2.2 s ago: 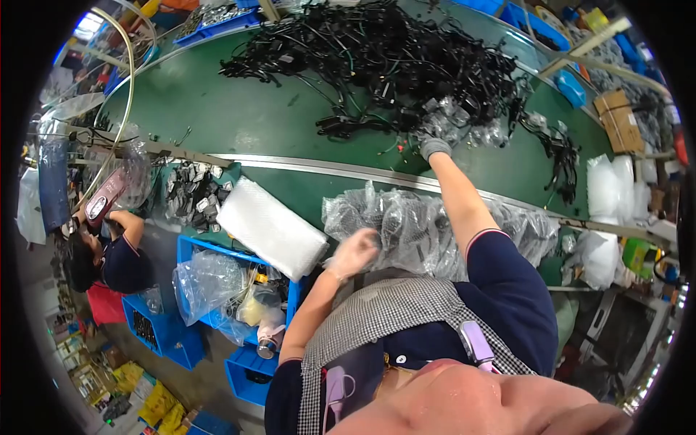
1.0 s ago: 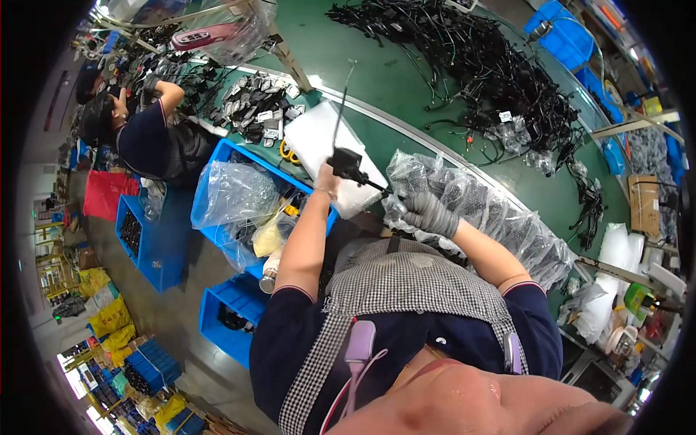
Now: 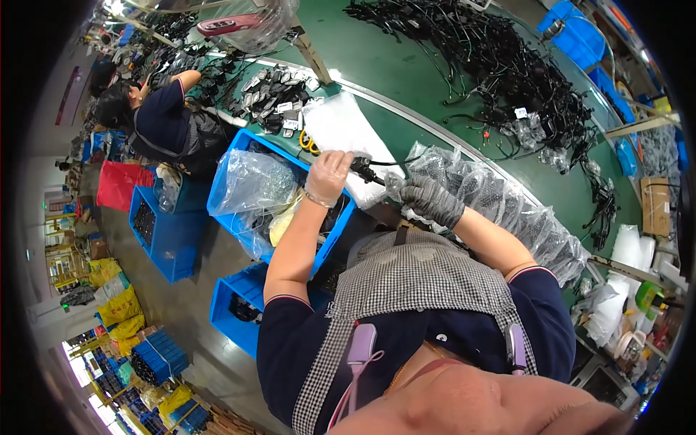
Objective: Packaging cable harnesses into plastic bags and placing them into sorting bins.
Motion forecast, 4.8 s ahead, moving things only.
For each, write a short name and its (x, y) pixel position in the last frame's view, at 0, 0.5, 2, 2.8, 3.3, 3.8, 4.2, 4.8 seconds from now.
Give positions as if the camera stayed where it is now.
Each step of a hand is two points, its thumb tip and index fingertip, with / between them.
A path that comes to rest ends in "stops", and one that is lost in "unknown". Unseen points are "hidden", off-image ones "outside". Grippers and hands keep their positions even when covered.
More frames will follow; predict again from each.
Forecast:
black cable harness: (368, 173) (358, 165) (414, 152) (438, 143) (463, 167) (436, 175) stops
clear bubble wrap bag: (339, 133) (338, 111) (370, 81) (432, 136) (457, 161) (433, 171) stops
left hand: (343, 162)/(349, 154) (321, 145)/(324, 137) (368, 136)/(366, 133) (425, 172)/(419, 172) (480, 202)/(481, 196) (439, 201)/(430, 199) (438, 216)/(431, 210) (439, 218)/(430, 219)
right hand: (401, 194)/(400, 199) (389, 201)/(390, 198) (451, 181)/(447, 192) (450, 180)/(446, 186) (459, 204)/(463, 210) (485, 170)/(485, 167) (507, 130)/(506, 127) (531, 154)/(533, 154)

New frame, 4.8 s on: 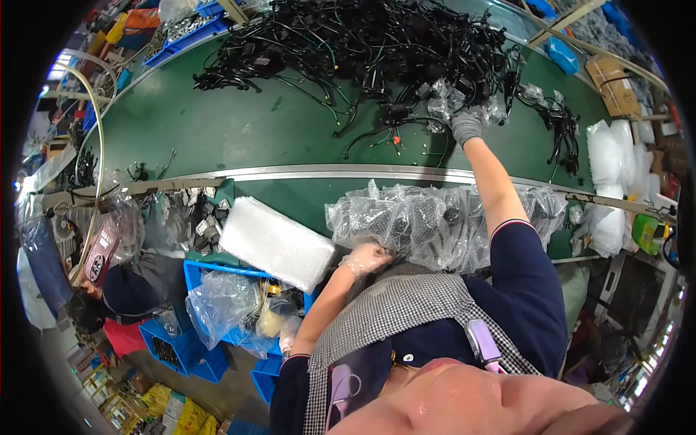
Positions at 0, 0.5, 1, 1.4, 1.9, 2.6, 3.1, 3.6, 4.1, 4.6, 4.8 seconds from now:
black cable harness: hidden (390, 125) (381, 142) (300, 262) (309, 261) (301, 271) (360, 245) (395, 221) (372, 223) stops
clear bubble wrap bag: hidden (273, 243) (273, 243) (273, 243) (268, 253) (244, 265) (354, 248) (391, 219) (366, 222) stops
black cable harness: hidden hidden hidden hidden hidden hidden hidden hidden hidden (345, 109) (386, 111)
left hand: (389, 258)/(383, 260) (306, 264)/(302, 264) (313, 264)/(309, 260) (298, 245)/(298, 242) (285, 272)/(286, 270) (272, 291)/(270, 288) (380, 312)/(378, 310) (418, 254)/(419, 250) (388, 268)/(387, 256) (318, 262)/(313, 259) (321, 260)/(313, 253)
right hand: (458, 122)/(460, 119) (355, 129)/(356, 134) (372, 163)/(372, 160) (348, 297)/(348, 292) (345, 281)/(347, 273) (339, 291)/(345, 296) (370, 276)/(364, 271) (408, 270)/(409, 257) (426, 123)/(429, 126) (340, 111)/(350, 108) (368, 111)/(372, 114)

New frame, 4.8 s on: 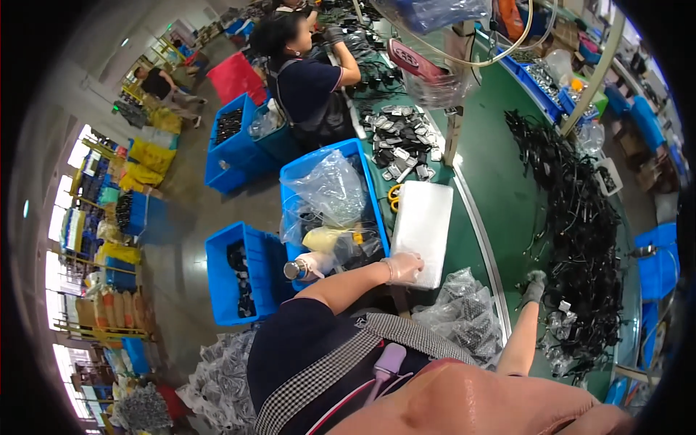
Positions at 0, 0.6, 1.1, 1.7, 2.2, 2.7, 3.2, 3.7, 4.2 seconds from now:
black cable harness: (535, 283) (455, 253) (417, 278) (435, 256) (433, 277) (431, 267) (439, 279) (468, 300) (457, 324)
clear bubble wrap bag: (422, 232) (422, 232) (416, 232) (416, 215) (436, 223) (457, 218) (466, 228) (462, 286) (456, 320)
left hand: (414, 278)/(416, 269) (424, 259)/(425, 259) (414, 259)/(418, 258) (411, 238)/(412, 238) (420, 247)/(427, 251) (418, 214)/(425, 211) (417, 235)/(422, 236) (458, 323)/(460, 322) (482, 315)/(481, 317)
right hand: (531, 268)/(529, 272) (451, 321)/(455, 311) (413, 326)/(425, 324) (450, 301)/(442, 308) (426, 325)/(426, 325) (414, 323)/(421, 326) (438, 328)/(433, 331) (466, 309)/(465, 308) (472, 337)/(477, 318)

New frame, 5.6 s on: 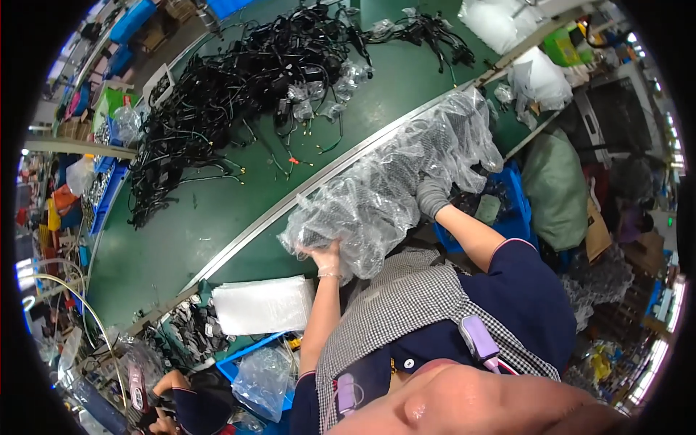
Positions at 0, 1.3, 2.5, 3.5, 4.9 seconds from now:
row of bagged cable harnesses: (402, 179) (378, 184) stops
black cable harness: hidden (216, 146) (286, 318) (274, 326) (275, 331)
clear bubble wrap bag: (261, 306) (261, 306) (261, 306) (254, 321) (236, 349)
left hand: (342, 234)/(300, 234) (286, 308)/(283, 305) (286, 308)/(282, 299) (259, 334)/(260, 330) (258, 350)/(253, 350)
right hand: (423, 180)/(424, 168) (216, 165)/(217, 158) (344, 314)/(334, 300) (311, 323)/(313, 313) (315, 329)/(316, 321)

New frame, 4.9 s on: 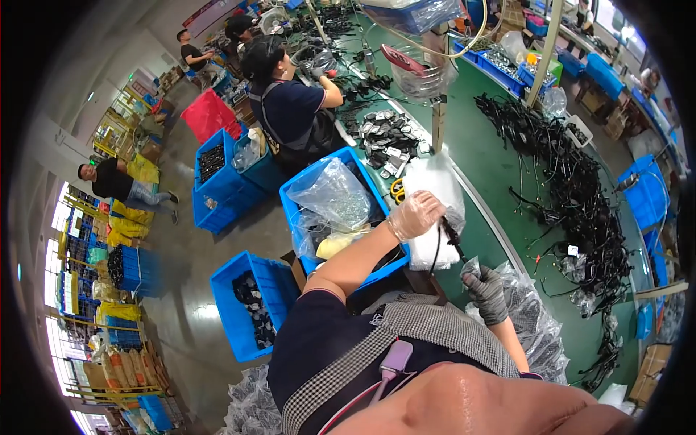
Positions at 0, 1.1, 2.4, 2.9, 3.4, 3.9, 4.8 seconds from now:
black cable harness: (451, 234) (480, 245) (464, 274) (467, 282) (467, 279) (478, 269) (478, 269)
clear bubble wrap bag: (437, 190) (478, 226) (464, 270) (467, 277) (468, 275) (479, 266) (479, 266)
black cable harness: hidden hidden (537, 205) (537, 205) (537, 204) (546, 234) (441, 248)
left hand: (438, 213)/(442, 209) (474, 239)/(478, 239) (454, 294)/(452, 284) (459, 306)/(459, 292) (460, 308)/(459, 296) (435, 255)/(437, 248) (433, 224)/(435, 225)
right hand: (465, 275)/(465, 275) (487, 262)/(487, 268) (476, 294)/(479, 293) (568, 263)/(573, 261) (528, 210)/(530, 214) (541, 235)/(533, 238) (452, 295)/(460, 298)

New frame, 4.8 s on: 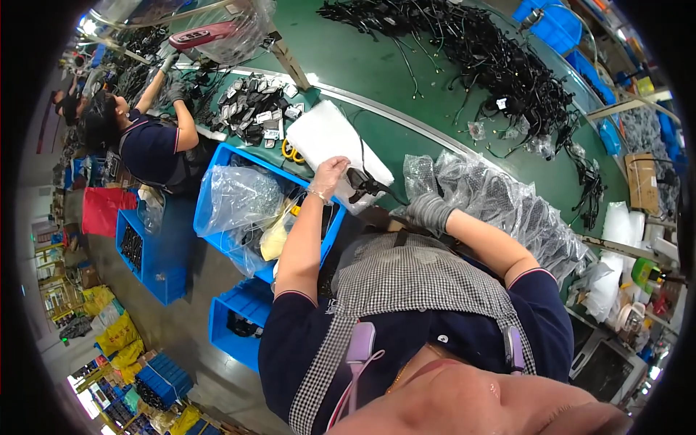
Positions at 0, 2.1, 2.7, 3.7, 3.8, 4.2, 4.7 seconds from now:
black cable harness: (368, 186) (433, 182) (449, 182) (449, 182) (449, 182) hidden hidden
clear bubble wrap bag: (337, 150) (431, 177) (448, 178) (448, 178) (448, 178) hidden hidden
black cable harness: hidden hidden (459, 86) (454, 112) (462, 105) (373, 131) (371, 184)
left hand: (345, 161)/(348, 161) (420, 209)/(421, 201) (428, 217)/(424, 211) (381, 192)/(378, 191) (366, 186)/(363, 184) (361, 180)/(359, 178) (352, 173)/(354, 169)
right hand: (408, 219)/(418, 216) (445, 184)/(446, 179) (452, 78)/(453, 83) (452, 120)/(459, 117) (451, 114)/(453, 107) (443, 188)/(435, 187) (408, 217)/(408, 209)

